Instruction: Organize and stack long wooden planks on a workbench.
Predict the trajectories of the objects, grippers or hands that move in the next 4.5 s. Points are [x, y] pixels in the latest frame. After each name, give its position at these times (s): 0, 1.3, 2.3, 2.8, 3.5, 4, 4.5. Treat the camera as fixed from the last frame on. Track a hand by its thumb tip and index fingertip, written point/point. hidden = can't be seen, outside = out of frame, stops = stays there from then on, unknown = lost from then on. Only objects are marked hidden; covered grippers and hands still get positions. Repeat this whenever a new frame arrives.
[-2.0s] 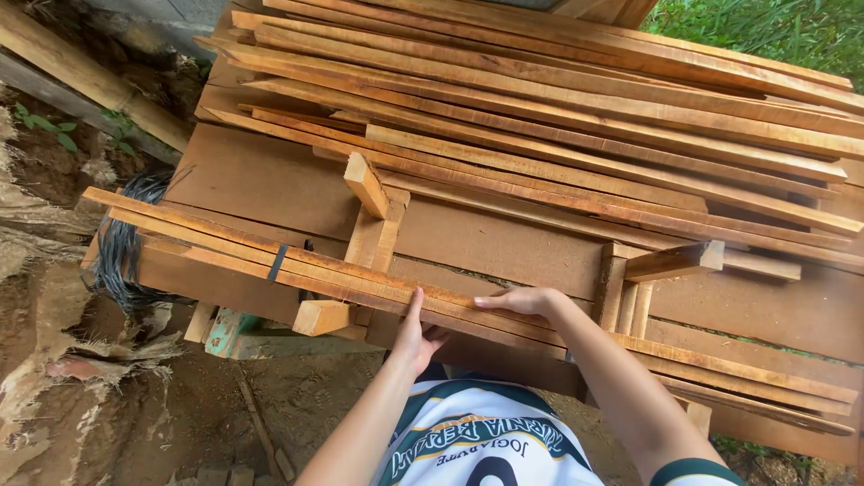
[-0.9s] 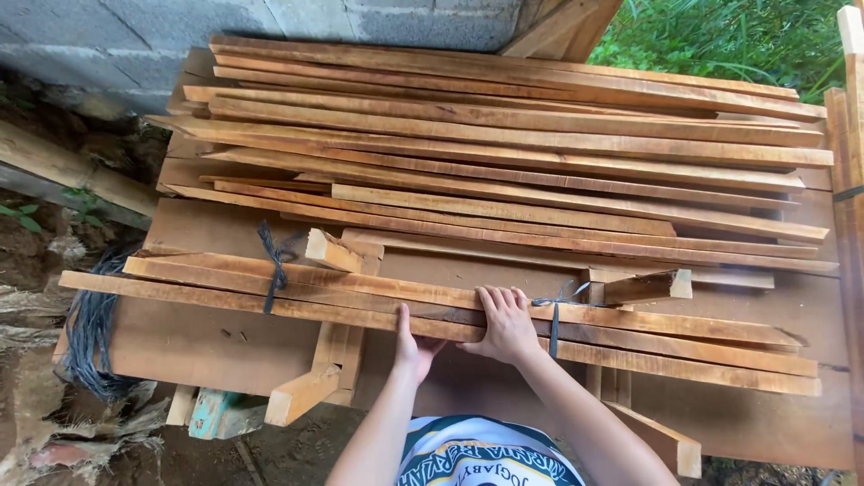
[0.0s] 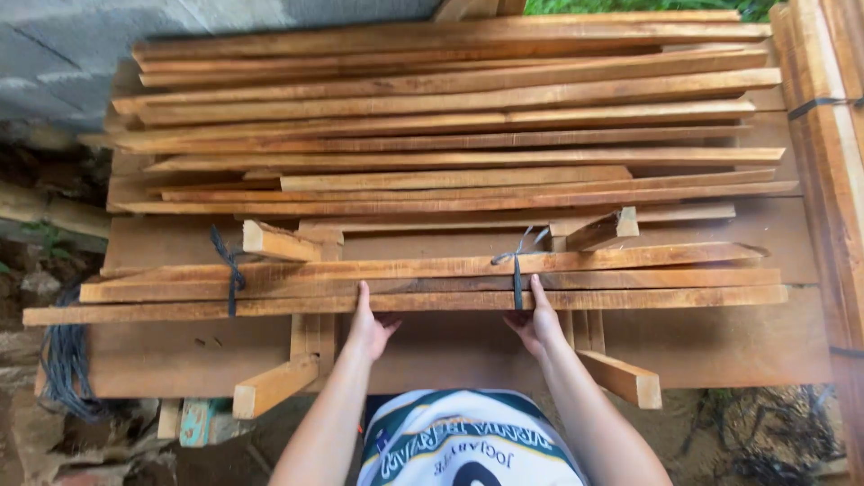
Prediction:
tied bundle of reddish wooden planks: [425, 286] [410, 294] [396, 292] [392, 286] [391, 294] [391, 289] [389, 285]
left hand: [359, 267]/[375, 294] [470, 337]/[457, 271] [388, 322]/[391, 256] [354, 315]/[363, 317] [301, 273]/[331, 296] [312, 296]/[338, 301] [312, 294]/[334, 294]
right hand: [536, 270]/[526, 290] [473, 338]/[468, 349] [439, 319]/[434, 256] [428, 276]/[467, 267] [451, 267]/[476, 264] [457, 274]/[481, 265] [458, 266]/[479, 263]

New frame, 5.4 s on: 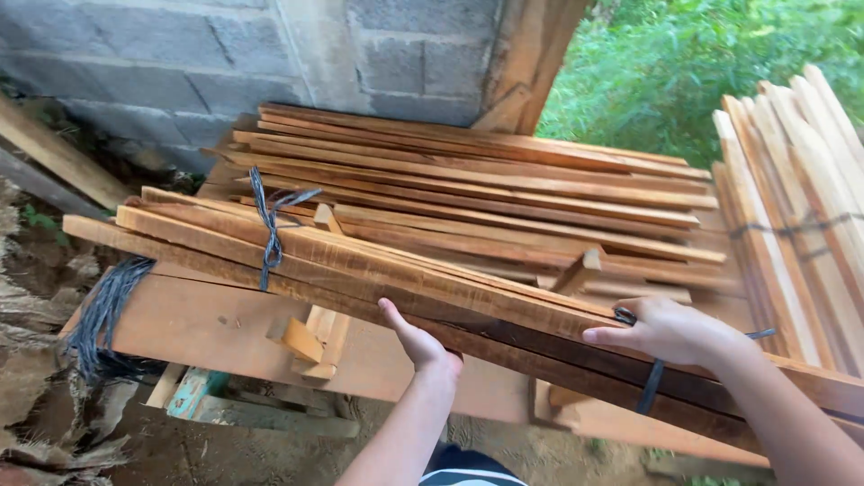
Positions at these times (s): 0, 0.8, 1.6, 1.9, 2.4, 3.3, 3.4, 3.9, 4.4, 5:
tied bundle of reddish wooden planks: [466, 313] [700, 371] [788, 342] [776, 337] [767, 335] [785, 337] [788, 336] [789, 332] [786, 326] [778, 334]
left hand: [379, 308]/[409, 290] [717, 314]/[694, 323] [828, 289]/[794, 306] [818, 282]/[765, 303] [791, 288]/[739, 308] [803, 354]/[758, 363] [795, 368]/[749, 377] [840, 359]/[774, 363] [815, 344]/[764, 340] [819, 356]/[752, 337]
right hand: [592, 340]/[621, 330] outside outside/[853, 478] [852, 428]/[840, 463] [848, 414]/[823, 450] [826, 447]/outside [821, 451]/outside [806, 456]/[860, 448] [823, 457]/outside [811, 456]/[856, 444]

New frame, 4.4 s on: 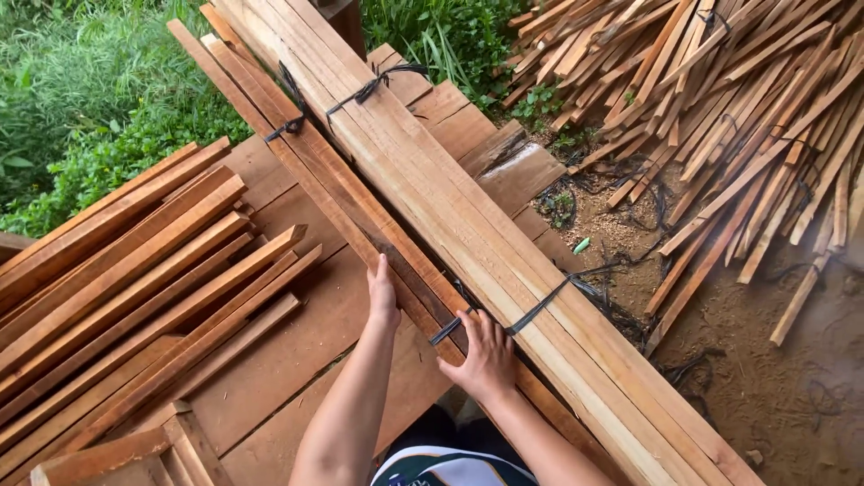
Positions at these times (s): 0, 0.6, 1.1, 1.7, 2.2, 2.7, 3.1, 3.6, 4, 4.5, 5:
tied bundle of reddish wooden planks: [378, 232] [381, 243] [383, 237] [375, 238] [379, 228] [390, 198] stops
left hand: [382, 252]/[375, 261] [394, 258]/[365, 270] [398, 260]/[372, 270] [399, 284]/[390, 302] [416, 312]/[390, 288] [407, 386]/[365, 358] [301, 459]/[244, 445] outside outside outside outside
right hand: [439, 363]/[458, 308] [434, 368]/[456, 318] [435, 367]/[456, 315] [438, 368]/[456, 315] [439, 356]/[441, 327] [468, 364]/[472, 322] [394, 409]/[386, 363] outside outside outside outside

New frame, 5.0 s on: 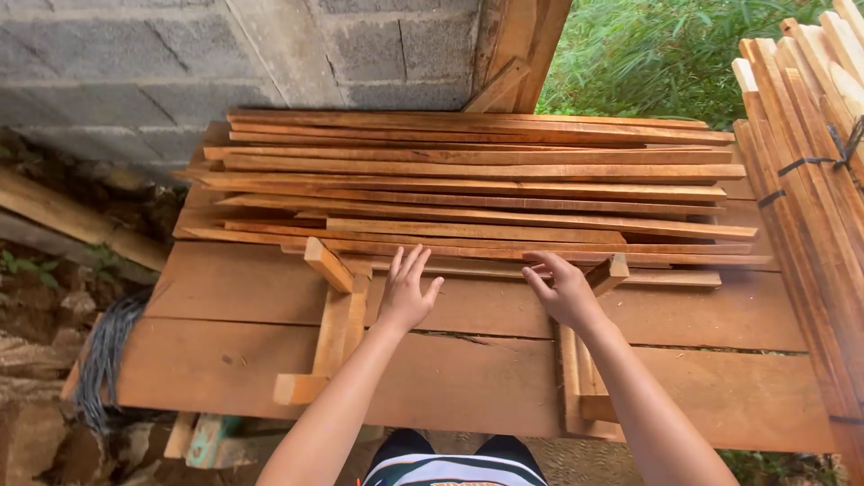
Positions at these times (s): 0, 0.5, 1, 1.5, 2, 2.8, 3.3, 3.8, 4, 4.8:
long thin plank with pointed ends: [466, 251] [466, 251] [466, 251] [465, 265] [458, 273] [449, 264] stops
short pale wooden plank: [473, 231] [473, 231] [473, 231] [473, 231] [473, 231] [468, 248] stops
tapered plank with bark edge: [486, 216] [486, 216] [486, 216] [486, 216] [486, 216] [486, 216] [474, 228] stops
long pointed plank with knot: [456, 188] [456, 188] [456, 188] [456, 188] [456, 188] [456, 188] [456, 188] [456, 188] [437, 195] [431, 207]
dark reddish wooden plank: [473, 201] [473, 201] [473, 201] [473, 201] [473, 201] [473, 201] [473, 201] [457, 211] [456, 208] [450, 212]
left hand: [442, 281]/[429, 251] [427, 291]/[420, 265] [435, 318]/[430, 297] [434, 284]/[422, 255] [425, 270]/[416, 252] [430, 280]/[415, 251] [427, 259]/[417, 235] [428, 250]/[418, 232] [427, 237]/[417, 215] [422, 233]/[412, 210]
right hand: [527, 274]/[525, 255] [479, 296]/[479, 280] [493, 300]/[499, 288] [494, 287]/[505, 260] [490, 271]/[505, 253] [492, 276]/[510, 254] [498, 259]/[515, 238] [495, 251]/[512, 234] [490, 235]/[510, 216] [493, 230]/[511, 207]

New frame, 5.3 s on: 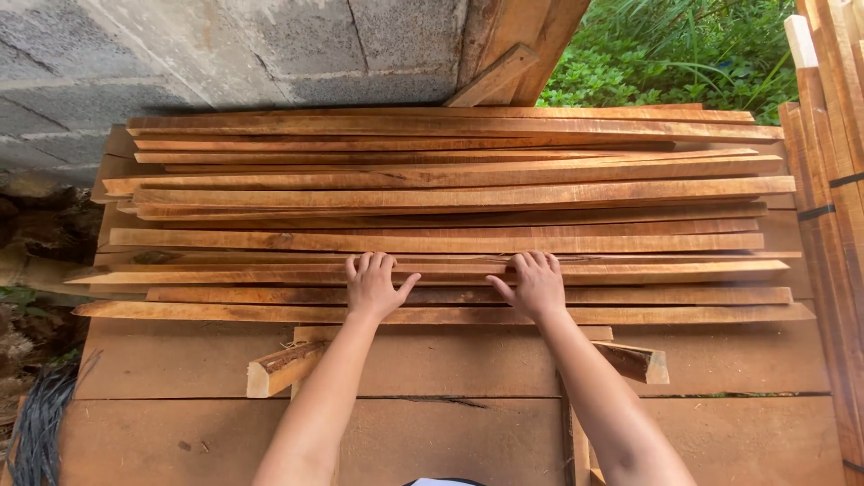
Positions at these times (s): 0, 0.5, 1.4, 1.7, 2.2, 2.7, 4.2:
long golden wooden plank: [464, 197] [461, 198] [447, 212] stops
long tan wooden plank: [445, 177] [445, 177] [444, 200] stops
orange plank with slanted end: [462, 163] [462, 163] [462, 163] [462, 163] [457, 154] [446, 116] [446, 116]
long brown wooden plank: [456, 127] [456, 127] [456, 127] [456, 127] [456, 127] [458, 119] [442, 207]
orange-brown plank with dark knot: hidden hidden hidden hidden [463, 108] [463, 108] [448, 122]
left hand: [415, 276]/[392, 267] [413, 225]/[387, 193] [407, 214]/[384, 199] [396, 198]/[379, 207] [403, 188]/[387, 168] [394, 137]/[379, 116] [404, 127]/[382, 104]
right hand: [492, 279]/[513, 266] [486, 225]/[510, 193] [495, 205]/[519, 198] [495, 200]/[517, 206] [498, 182]/[523, 162] [518, 137]/[537, 109] [493, 135]/[514, 101]

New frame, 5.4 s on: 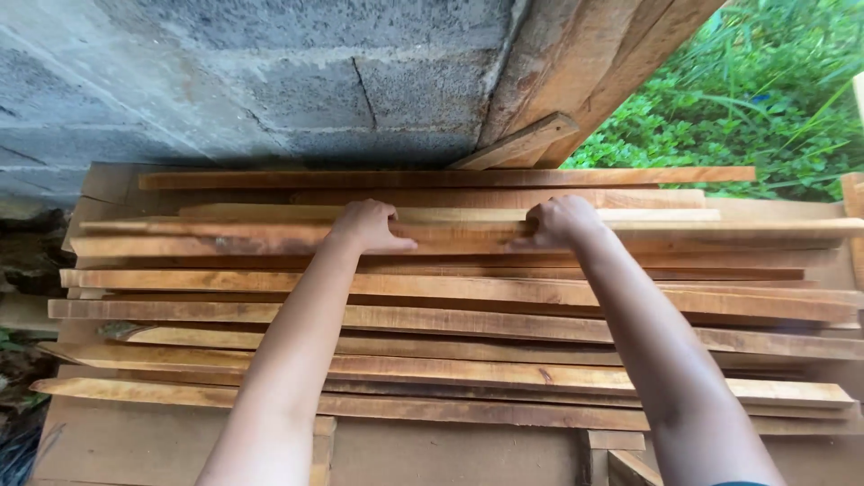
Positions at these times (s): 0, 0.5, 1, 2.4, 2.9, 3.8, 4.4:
long golden wooden plank: [462, 310] [462, 310] [462, 310] [462, 310] [459, 317] outside [452, 485]
orange-brown plank with dark knot: [466, 234] [469, 244] [459, 302] [465, 347] stops
left hand: [417, 247]/[390, 225] [437, 249]/[401, 247] [430, 290]/[395, 270] [409, 361]/[396, 339] [412, 318]/[394, 288] outside [398, 465]/[399, 437]
right hand: [526, 248]/[539, 228] [493, 229]/[528, 243] [490, 288]/[525, 272] [497, 369]/[527, 332] [508, 321]/[534, 289] outside [500, 480]/[501, 452]

